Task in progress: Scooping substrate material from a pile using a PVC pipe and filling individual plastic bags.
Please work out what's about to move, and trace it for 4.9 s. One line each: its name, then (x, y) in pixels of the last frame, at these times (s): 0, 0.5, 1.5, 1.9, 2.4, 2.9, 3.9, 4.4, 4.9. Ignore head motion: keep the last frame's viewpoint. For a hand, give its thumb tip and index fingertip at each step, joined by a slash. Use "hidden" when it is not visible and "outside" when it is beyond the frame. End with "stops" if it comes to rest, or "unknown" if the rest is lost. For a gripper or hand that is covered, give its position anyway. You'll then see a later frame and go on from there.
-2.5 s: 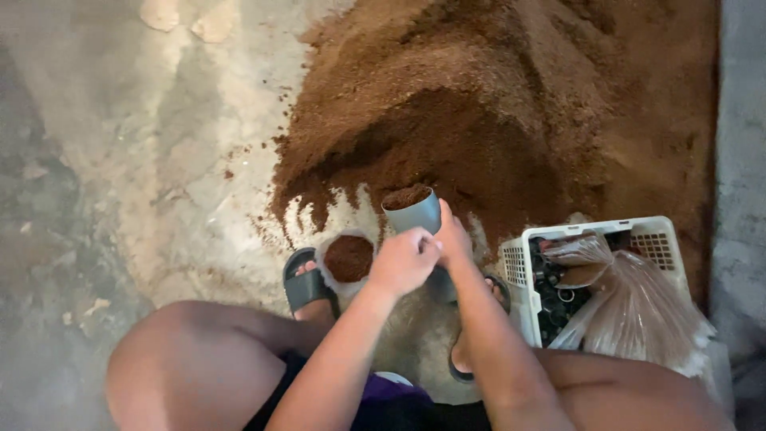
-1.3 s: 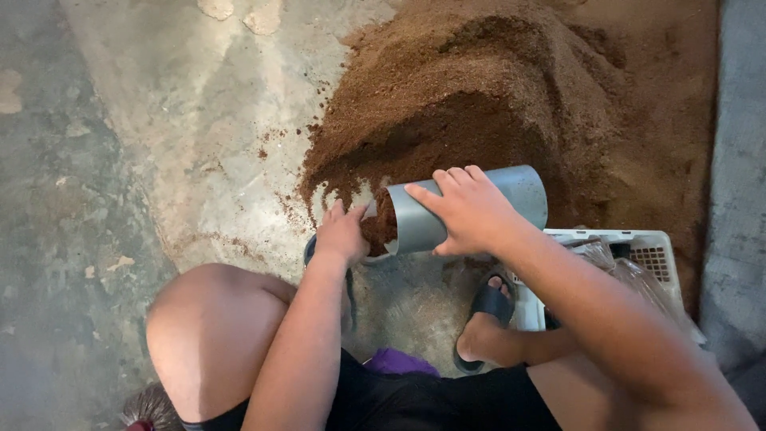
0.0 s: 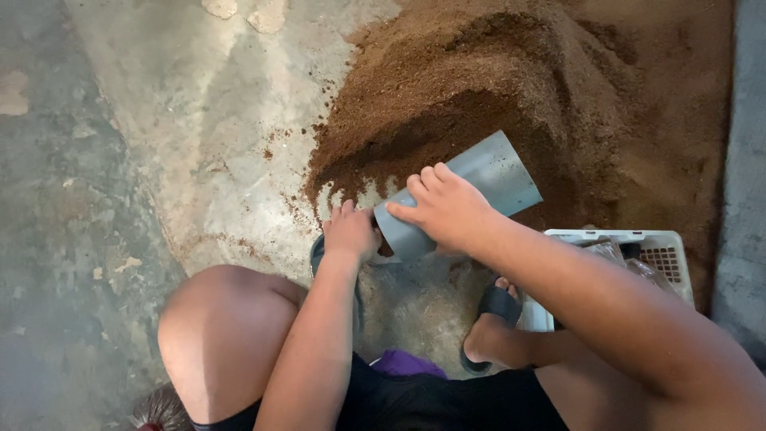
gray PVC pipe scoop: (457, 196) (468, 199) (429, 280) (428, 249) (424, 244) (441, 232) (454, 222) (472, 231) (467, 221)
clear plastic bag of substrate: (379, 243) (384, 246) (393, 226) (393, 226) (393, 226) (393, 226) (379, 249) stops
left hand: (377, 233)/(370, 220) (386, 221)/(382, 220) (425, 266)/(400, 273) (432, 231)/(410, 241) (425, 238)/(404, 232) (440, 232)/(417, 222) (365, 252)/(361, 228) (364, 250)/(368, 212) (369, 245)/(374, 213)
right hand: (435, 238)/(396, 202) (444, 247)/(402, 193) (427, 262)/(446, 251) (419, 233)/(441, 225) (414, 224)/(440, 219) (428, 214)/(457, 202) (431, 239)/(449, 170) (437, 273)/(421, 197) (441, 267)/(402, 206)

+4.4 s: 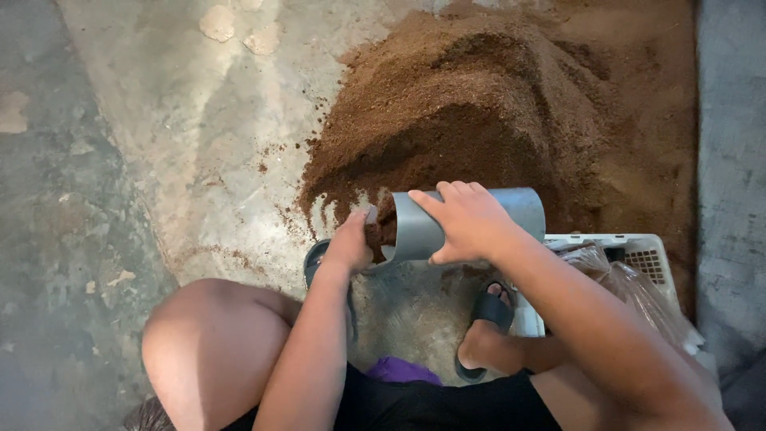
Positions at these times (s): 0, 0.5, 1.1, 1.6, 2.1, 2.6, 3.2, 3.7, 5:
gray PVC pipe scoop: (464, 223) (460, 214) (453, 208) (468, 217) (467, 254) (448, 282) (440, 251) (437, 249) (467, 230)
left hand: (364, 248)/(368, 213) (369, 243)/(373, 214) (374, 239)/(375, 234) (386, 223)/(380, 234) (457, 243)/(432, 235) (442, 267)/(422, 261) (445, 253)/(419, 237) (439, 260)/(415, 240) (364, 255)/(369, 223)
right hand: (432, 263)/(416, 193) (436, 259)/(399, 202) (419, 237)/(387, 211) (432, 255)/(413, 190) (455, 225)/(482, 217) (437, 254)/(456, 256) (431, 226)/(451, 228) (426, 229)/(451, 223) (434, 272)/(417, 200)

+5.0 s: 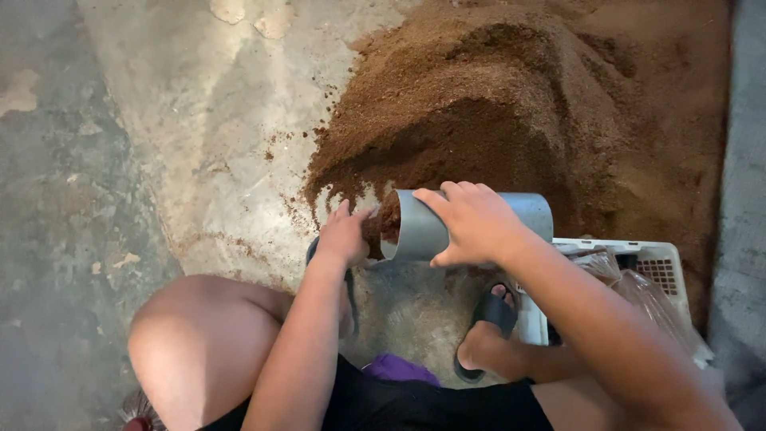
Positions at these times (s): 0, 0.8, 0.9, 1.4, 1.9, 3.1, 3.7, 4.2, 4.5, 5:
gray PVC pipe scoop: (469, 225) (447, 200) (449, 199) (453, 198) (484, 217) (412, 237) (434, 235) (446, 231) (463, 213) (478, 221)
clear plastic bag of substrate: (375, 239) (369, 241) (370, 242) (374, 248) (384, 240) (384, 240) (384, 240) (384, 240) (390, 243) (385, 239)
left hand: (364, 245)/(370, 213) (369, 234)/(369, 212) (369, 231)/(368, 210) (372, 225)/(371, 227) (460, 215)/(437, 209) (411, 230)/(400, 230) (437, 234)/(420, 232) (448, 235)/(445, 234) (381, 243)/(378, 230) (375, 244)/(377, 214)
right hand: (433, 266)/(420, 192) (425, 244)/(384, 201) (427, 243)/(384, 202) (425, 246)/(388, 194) (464, 203)/(501, 168) (400, 221)/(424, 217) (423, 217)/(454, 207) (434, 231)/(457, 192) (439, 227)/(457, 167) (446, 261)/(429, 190)

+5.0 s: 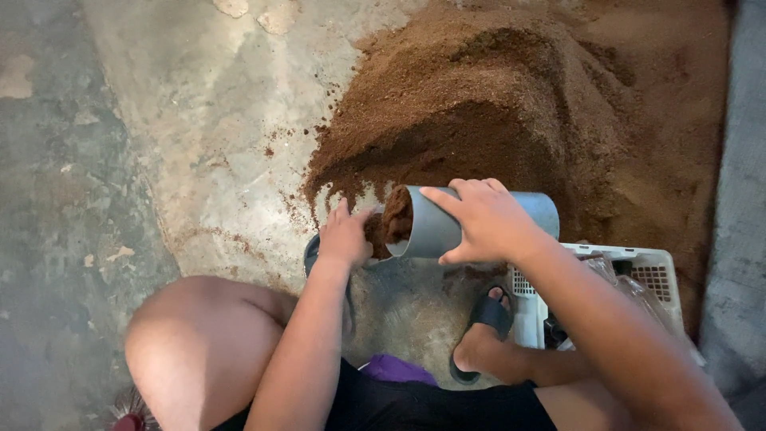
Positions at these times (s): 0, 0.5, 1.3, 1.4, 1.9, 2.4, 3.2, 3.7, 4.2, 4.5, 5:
gray PVC pipe scoop: (474, 223) (472, 206) (461, 200) (463, 201) (490, 216) (484, 230) (465, 266) (455, 237) (438, 229) (438, 232) (472, 208)
left hand: (368, 244)/(370, 212) (366, 241)/(371, 208) (378, 233)/(377, 219) (380, 234)/(378, 222) (379, 241)/(373, 236) (468, 226)/(460, 213) (465, 257)/(447, 253) (458, 232)/(437, 227) (451, 241)/(423, 226) (467, 242)/(459, 235) (376, 231)/(376, 220)
right hand: (440, 263)/(426, 190) (445, 254)/(406, 202) (439, 247)/(392, 208) (441, 250)/(394, 208) (444, 255)/(419, 185) (472, 211)/(504, 193) (460, 241)/(481, 245) (447, 217)/(473, 215) (426, 214)/(455, 200) (428, 223)/(453, 197) (446, 221)/(460, 159)

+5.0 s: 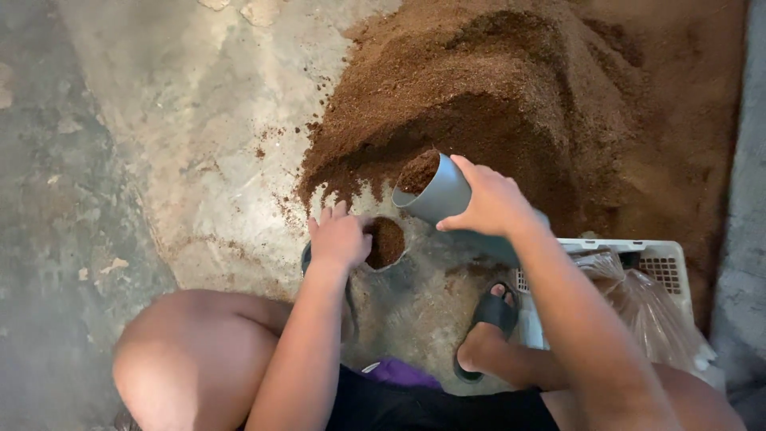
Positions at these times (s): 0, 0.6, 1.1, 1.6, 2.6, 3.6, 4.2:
gray PVC pipe scoop: (467, 211) (475, 216) (471, 201) (467, 197) (480, 196) (470, 233) (467, 236)
left hand: (368, 237)/(369, 224) (367, 249)/(379, 210) (371, 241)/(377, 206) (374, 238)/(372, 212) (379, 236)/(375, 223) (474, 230)/(452, 219) (456, 230)/(444, 211)
right hand: (440, 226)/(454, 158) (443, 266)/(418, 193) (443, 253)/(397, 200) (439, 254)/(391, 205) (455, 254)/(402, 203) (506, 210)/(502, 207) (463, 215)/(475, 200)

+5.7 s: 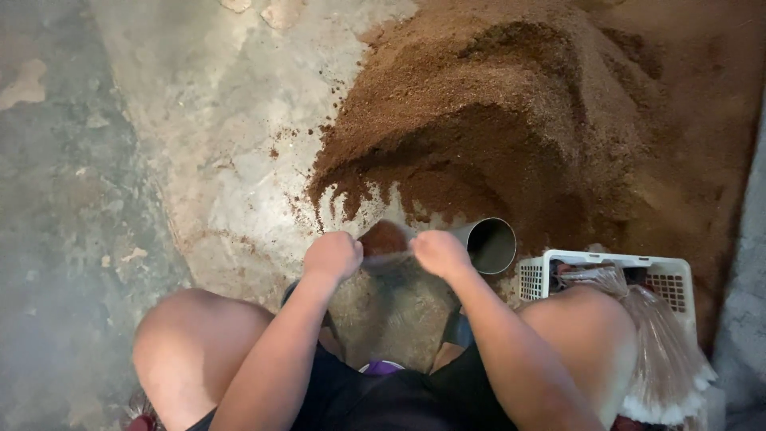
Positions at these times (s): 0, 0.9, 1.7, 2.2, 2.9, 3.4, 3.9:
clear plastic bag of substrate: (384, 244) (395, 239) (395, 251) (397, 254) (400, 247) (389, 241) (388, 237)
left hand: (357, 246)/(350, 255) (371, 228)/(363, 244) (369, 253)/(362, 258) (389, 273)/(378, 249) (391, 245)/(390, 251) (390, 238)/(381, 222) (386, 223)/(385, 223)
right hand: (414, 249)/(418, 258) (419, 251)/(420, 270) (418, 256)/(420, 270) (415, 253)/(418, 228) (403, 261)/(412, 218) (399, 245)/(393, 240) (392, 224)/(389, 220)

